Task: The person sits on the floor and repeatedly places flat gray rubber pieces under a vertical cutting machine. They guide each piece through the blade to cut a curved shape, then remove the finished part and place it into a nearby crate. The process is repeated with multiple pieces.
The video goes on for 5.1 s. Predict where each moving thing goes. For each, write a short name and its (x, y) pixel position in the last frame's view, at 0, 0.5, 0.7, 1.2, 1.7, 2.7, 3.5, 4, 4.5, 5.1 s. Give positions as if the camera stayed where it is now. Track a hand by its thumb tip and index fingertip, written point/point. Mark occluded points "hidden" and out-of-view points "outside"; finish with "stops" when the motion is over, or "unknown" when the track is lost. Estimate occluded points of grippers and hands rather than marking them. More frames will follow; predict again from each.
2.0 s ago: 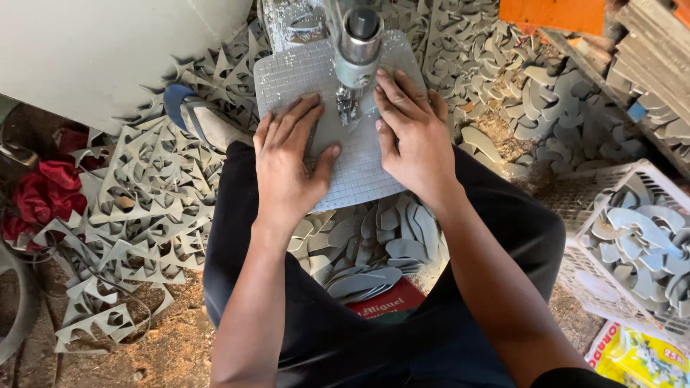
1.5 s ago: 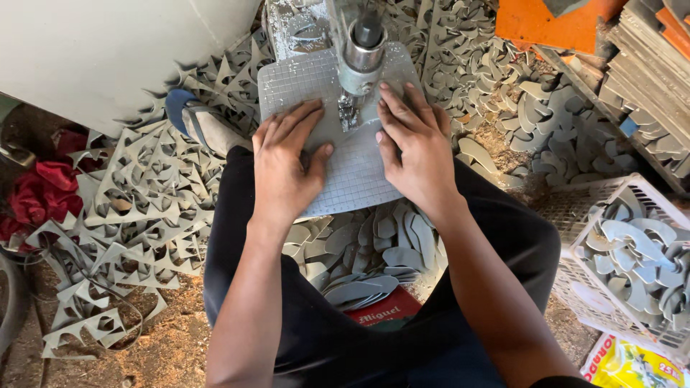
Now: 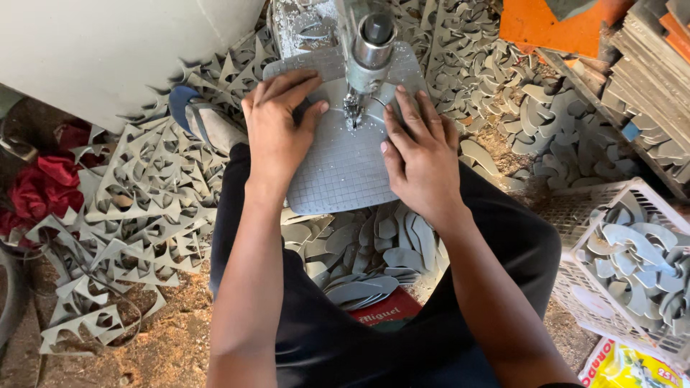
curved gray rubber piece: (339, 88) (329, 76) (314, 77) (239, 68) (518, 139) hidden hidden hidden hidden hidden
small gray rubber offcut: (374, 110) (382, 154) (388, 160) (470, 90) hidden hidden hidden hidden hidden hidden
curved gray rubber piece: hidden hidden hidden hidden hidden hidden (397, 169) (377, 154) (363, 143) (362, 140)
left hand: (324, 109)/(318, 80) (316, 112)/(293, 98) (294, 113)/(272, 108) (189, 141)/(190, 126) (334, 152)/(328, 134) (335, 139)/(327, 136) (349, 146)/(337, 140) (352, 184)/(338, 150) (341, 167)/(326, 135) (341, 163)/(326, 132)
right hand: (388, 143)/(387, 113) (396, 168)/(404, 165) (402, 171)/(406, 166) (488, 119)/(482, 114) (516, 177)/(504, 182) (380, 262)/(380, 230) (442, 160)/(456, 130) (403, 169)/(431, 120) (378, 158)/(403, 126) (376, 155)/(402, 123)

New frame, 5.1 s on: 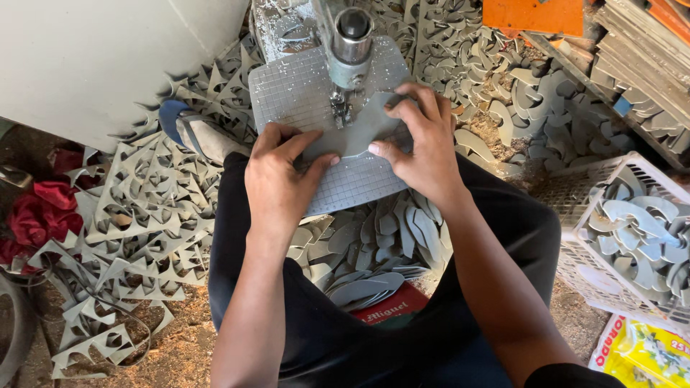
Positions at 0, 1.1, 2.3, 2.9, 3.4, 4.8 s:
left hand: (335, 162)/(317, 132) (328, 152)/(313, 120) (335, 148)/(302, 115) (358, 151)/(303, 98) (363, 161)/(308, 82) (346, 148)/(320, 96)
right hand: (370, 151)/(392, 117) (366, 147)/(391, 119) (357, 149)/(388, 128) (380, 150)/(389, 110) (372, 155)/(393, 124) (369, 168)/(384, 140)

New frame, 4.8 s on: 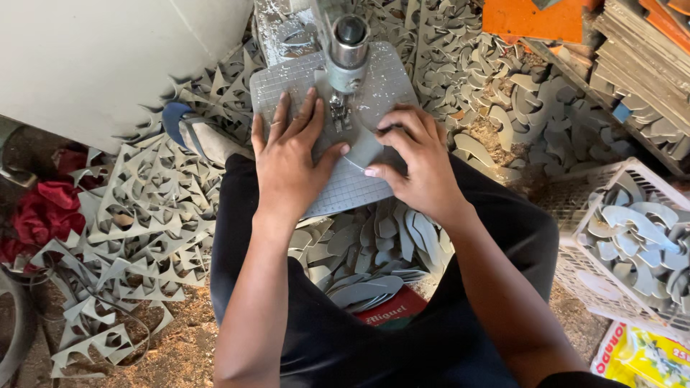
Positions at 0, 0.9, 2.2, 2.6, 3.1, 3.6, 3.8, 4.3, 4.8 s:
curved gray rubber piece: (350, 138) (348, 141) (345, 138) (343, 135) (342, 133) (336, 129) (335, 130) (333, 121) (331, 116)
left hand: (346, 151)/(320, 100) (336, 140)/(325, 89) (322, 130)/(320, 107) (321, 128)/(321, 106) (318, 124)/(320, 107) (341, 151)/(318, 108) (339, 151)/(319, 110) (335, 146)/(319, 103) (334, 143)/(324, 108)
right hand: (367, 171)/(383, 143) (348, 174)/(377, 124) (331, 166)/(363, 107) (324, 159)/(367, 102) (319, 154)/(366, 109) (364, 163)/(368, 109) (362, 156)/(366, 110) (361, 153)/(366, 109) (362, 149)/(365, 108)

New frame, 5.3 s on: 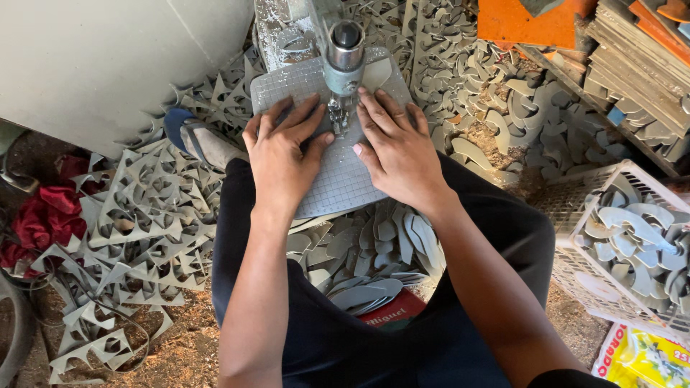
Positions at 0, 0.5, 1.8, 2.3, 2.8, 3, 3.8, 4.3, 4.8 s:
curved gray rubber piece: (329, 112) (328, 103) (301, 82) (296, 97) (311, 171) (449, 139) hidden hidden hidden
curved gray rubber piece: hidden hidden hidden hidden hidden hidden hidden (399, 202) (372, 163)
left hand: (332, 140)/(322, 109) (329, 135)/(325, 103) (308, 126)/(288, 102) (314, 155)/(290, 129) (332, 198)/(326, 201) (313, 148)/(309, 145) (317, 146)/(317, 144) (320, 146)/(318, 142) (349, 192)/(339, 150)
right hand: (359, 148)/(362, 107) (359, 146)/(365, 106) (370, 143)/(370, 107) (467, 36)/outside (365, 222)/(350, 204) (482, 196)/(476, 173) (341, 258)/(330, 237) (410, 206)/(400, 197) (415, 157)/(428, 125)

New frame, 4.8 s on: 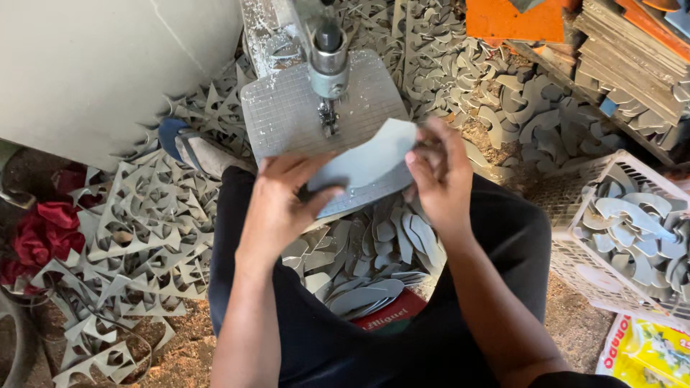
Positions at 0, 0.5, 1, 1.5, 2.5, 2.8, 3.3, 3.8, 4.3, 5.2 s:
curved gray rubber piece: (364, 164) (347, 159) (344, 152) (341, 147) (339, 142) (339, 140) (336, 139) (334, 138) (335, 141) (340, 139)
left hand: (343, 194)/(331, 153) (331, 186)/(320, 151) (324, 177)/(312, 141) (324, 172)/(311, 140) (321, 164)/(309, 133) (319, 163)/(309, 132) (310, 153)/(300, 118) (307, 146)/(294, 110) (339, 160)/(292, 112) (341, 156)/(306, 91)
right hand: (408, 157)/(419, 124) (371, 168)/(378, 125) (366, 167)/(373, 125) (365, 158)/(368, 124) (361, 150)/(367, 120) (362, 150)/(367, 121) (355, 154)/(370, 127) (350, 153)/(370, 133) (360, 162)/(367, 140) (351, 168)/(371, 138)

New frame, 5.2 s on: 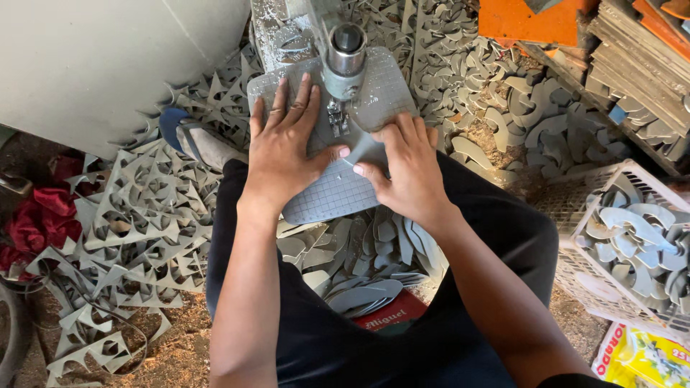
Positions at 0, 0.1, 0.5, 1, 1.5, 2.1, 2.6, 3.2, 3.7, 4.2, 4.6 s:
curved gray rubber piece: (347, 138) (347, 137) (349, 140) (349, 147) (347, 147) (345, 145) (342, 143) (340, 141) (340, 138) (342, 136) (335, 130)
left hand: (347, 156)/(315, 87) (347, 155)/(315, 87) (342, 150)/(320, 92) (342, 156)/(319, 93) (334, 149)/(321, 93) (325, 141)/(323, 95) (321, 136)/(319, 106) (319, 133)/(321, 106) (319, 133)/(319, 107) (331, 144)/(314, 108) (333, 156)/(315, 116)
right hand: (357, 168)/(379, 139) (357, 168)/(379, 139) (348, 167)/(374, 140) (356, 182)/(369, 145) (347, 179)/(367, 120) (336, 174)/(362, 115) (332, 170)/(361, 115) (323, 166)/(361, 113) (318, 161)/(361, 110) (325, 166)/(369, 104) (376, 148)/(362, 109)

